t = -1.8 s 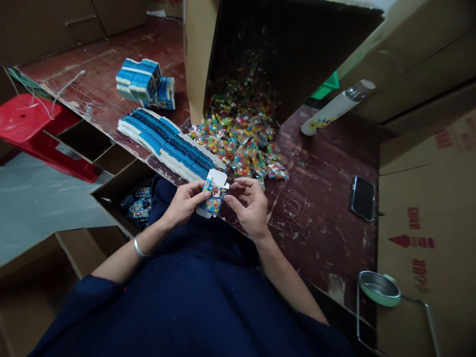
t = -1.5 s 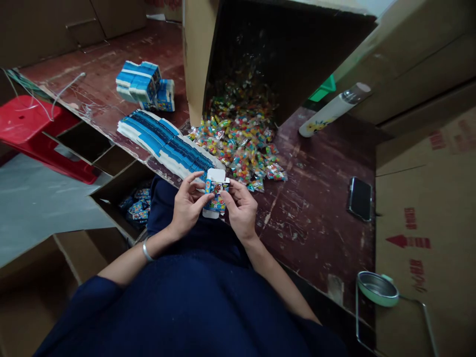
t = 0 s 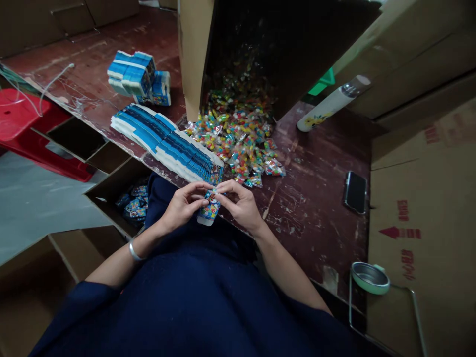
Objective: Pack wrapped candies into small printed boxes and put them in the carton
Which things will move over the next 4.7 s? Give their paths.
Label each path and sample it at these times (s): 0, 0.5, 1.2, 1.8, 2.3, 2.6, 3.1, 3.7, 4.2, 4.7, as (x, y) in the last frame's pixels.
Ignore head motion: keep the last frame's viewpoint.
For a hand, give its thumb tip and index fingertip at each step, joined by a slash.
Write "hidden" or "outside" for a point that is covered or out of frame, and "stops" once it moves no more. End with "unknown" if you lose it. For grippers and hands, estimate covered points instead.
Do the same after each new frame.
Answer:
small blue printed box: (209, 207) (196, 230) (224, 199) (222, 198) (216, 201) (213, 202) (210, 197) (206, 199) hidden hidden
left hand: (211, 203)/(210, 191) (186, 226)/(193, 223) (225, 207)/(222, 194) (221, 205)/(218, 179) (217, 205)/(215, 186) (219, 203)/(209, 189) (212, 204)/(206, 181) (205, 197)/(203, 186) (166, 181)/(165, 173) (206, 193)/(202, 194)
right hand: (214, 196)/(215, 197) (251, 179)/(255, 177) (236, 187)/(232, 190) (225, 197)/(226, 188) (221, 188)/(222, 185) (218, 190)/(218, 191) (211, 184)/(216, 186) (216, 185)/(214, 183) (213, 195)/(213, 183) (219, 190)/(215, 190)

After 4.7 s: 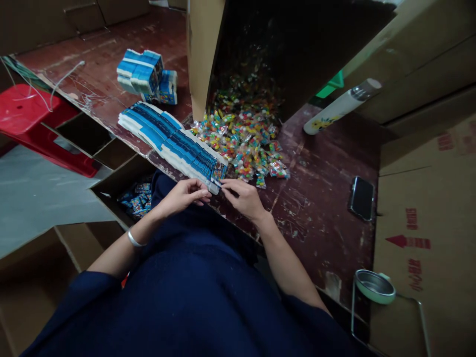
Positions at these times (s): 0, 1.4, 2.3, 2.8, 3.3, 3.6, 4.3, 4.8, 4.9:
small blue printed box: (217, 178) (217, 187) (215, 198) (217, 220) (203, 228) (214, 211) (227, 199) (223, 199) (222, 202)
clear packet of colorful candy: (279, 171) (279, 171) (279, 171) (279, 171) (263, 177) (259, 183) hidden hidden hidden
left hand: (211, 192)/(207, 193) (217, 194)/(207, 168) (210, 200)/(213, 180) (218, 214)/(215, 202) (195, 231)/(203, 228) (214, 213)/(215, 210) (227, 205)/(223, 195) (224, 202)/(221, 186) (225, 203)/(221, 189)
right hand: (224, 190)/(220, 190) (222, 184)/(226, 172) (217, 182)/(223, 186) (240, 185)/(238, 185) (261, 173)/(260, 168) (264, 186)/(268, 184) (237, 187)/(235, 191) (228, 194)/(230, 184) (229, 191)/(227, 190)

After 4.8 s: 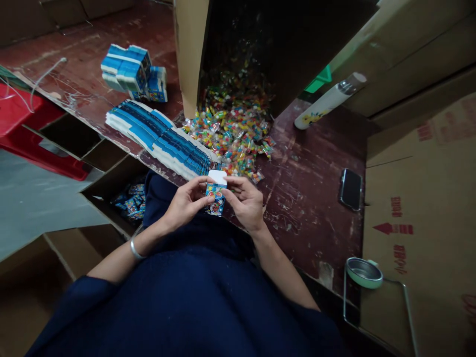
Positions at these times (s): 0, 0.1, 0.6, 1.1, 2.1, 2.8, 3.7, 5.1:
small blue printed box: (216, 197) (215, 200) (210, 196) (205, 200) hidden hidden hidden hidden
small blue printed box: hidden hidden hidden hidden (206, 182) (208, 191) (214, 203) (218, 219)
left hand: (217, 200)/(213, 185) (218, 201)/(214, 187) (211, 200)/(205, 182) (204, 196)/(205, 185) (203, 172)/(207, 182) (214, 195)/(215, 193) (215, 204)/(212, 188) (219, 214)/(208, 199)
right hand: (220, 192)/(222, 181) (222, 189)/(220, 188) (211, 187)/(218, 186) (211, 191)/(210, 189) (216, 199)/(211, 202) (214, 194)/(222, 186) (220, 187)/(226, 184) (212, 236)/(217, 196)

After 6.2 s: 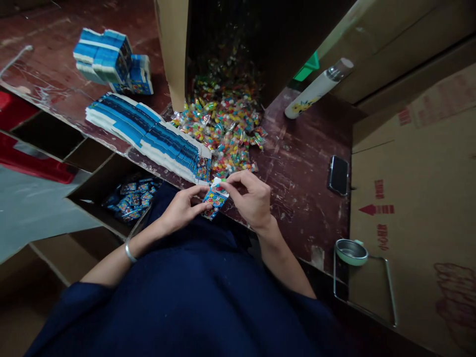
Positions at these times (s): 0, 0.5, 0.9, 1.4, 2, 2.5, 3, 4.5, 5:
small blue printed box: (214, 200) (215, 195) (215, 203) (209, 198) (156, 180) hidden hidden hidden hidden
small blue printed box: hidden hidden hidden hidden (204, 169) (212, 166) (203, 190) (202, 196) (201, 194)
left hand: (215, 206)/(215, 193) (215, 199)/(209, 175) (219, 204)/(210, 191) (208, 202)/(205, 178) (160, 186)/(164, 174) (191, 178)/(192, 185) (203, 193)/(212, 178) (204, 195)/(194, 177) (203, 198)/(195, 178)
right hand: (221, 182)/(226, 189) (223, 184)/(214, 188) (217, 190)/(216, 193) (209, 185)/(216, 187) (202, 189)/(203, 171) (221, 178)/(216, 180) (208, 198)/(209, 175) (211, 178)/(214, 176) (202, 179)/(209, 178)

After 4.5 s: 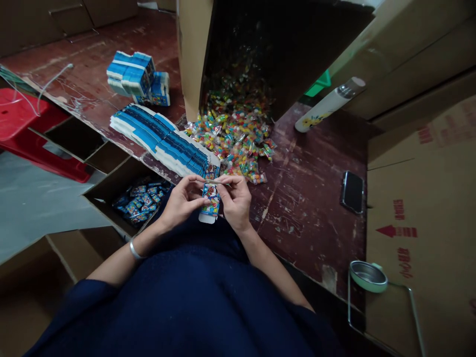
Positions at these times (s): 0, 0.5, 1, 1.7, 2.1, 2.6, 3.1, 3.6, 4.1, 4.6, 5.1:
small blue printed box: (210, 202) (209, 200) (209, 207) (197, 217) (220, 197) (218, 204) (214, 202) (209, 205) hidden hidden hidden
left hand: (212, 201)/(203, 183) (211, 204)/(204, 184) (211, 207)/(211, 192) (196, 218)/(197, 214) (217, 206)/(213, 195) (221, 207)/(215, 191) (216, 204)/(210, 185) (210, 204)/(211, 192) (169, 183)/(169, 175) (209, 192)/(208, 192) (203, 178)/(212, 182)
right hand: (219, 185)/(223, 183) (211, 185)/(218, 185) (217, 186)/(215, 195) (238, 187)/(237, 191) (237, 186)/(237, 189) (224, 195)/(222, 193) (216, 192)/(222, 192) (219, 189)/(217, 200) (211, 193)/(209, 193) (220, 187)/(217, 192) (228, 194)/(224, 197)

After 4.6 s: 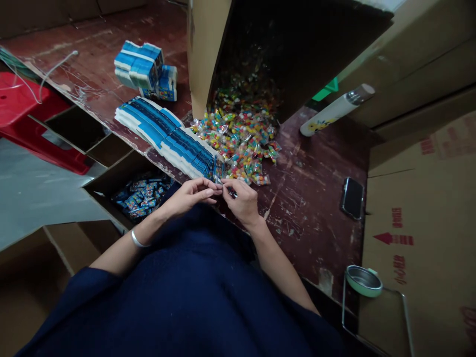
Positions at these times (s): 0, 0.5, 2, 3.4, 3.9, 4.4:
small blue printed box: (219, 174) (225, 181) (215, 201) (200, 227) (216, 197) (224, 202)
clear packet of colorful candy: hidden hidden hidden (242, 191) (249, 195) (233, 183)
left hand: (215, 191)/(213, 191) (209, 177)/(217, 181) (216, 200)/(214, 188) (194, 224)/(210, 215) (212, 204)/(212, 200) (223, 209)/(219, 196)
right hand: (225, 186)/(222, 191) (233, 194)/(229, 197) (222, 190)/(223, 193) (239, 195)/(245, 190) (255, 187)/(249, 189) (231, 189)/(227, 196)

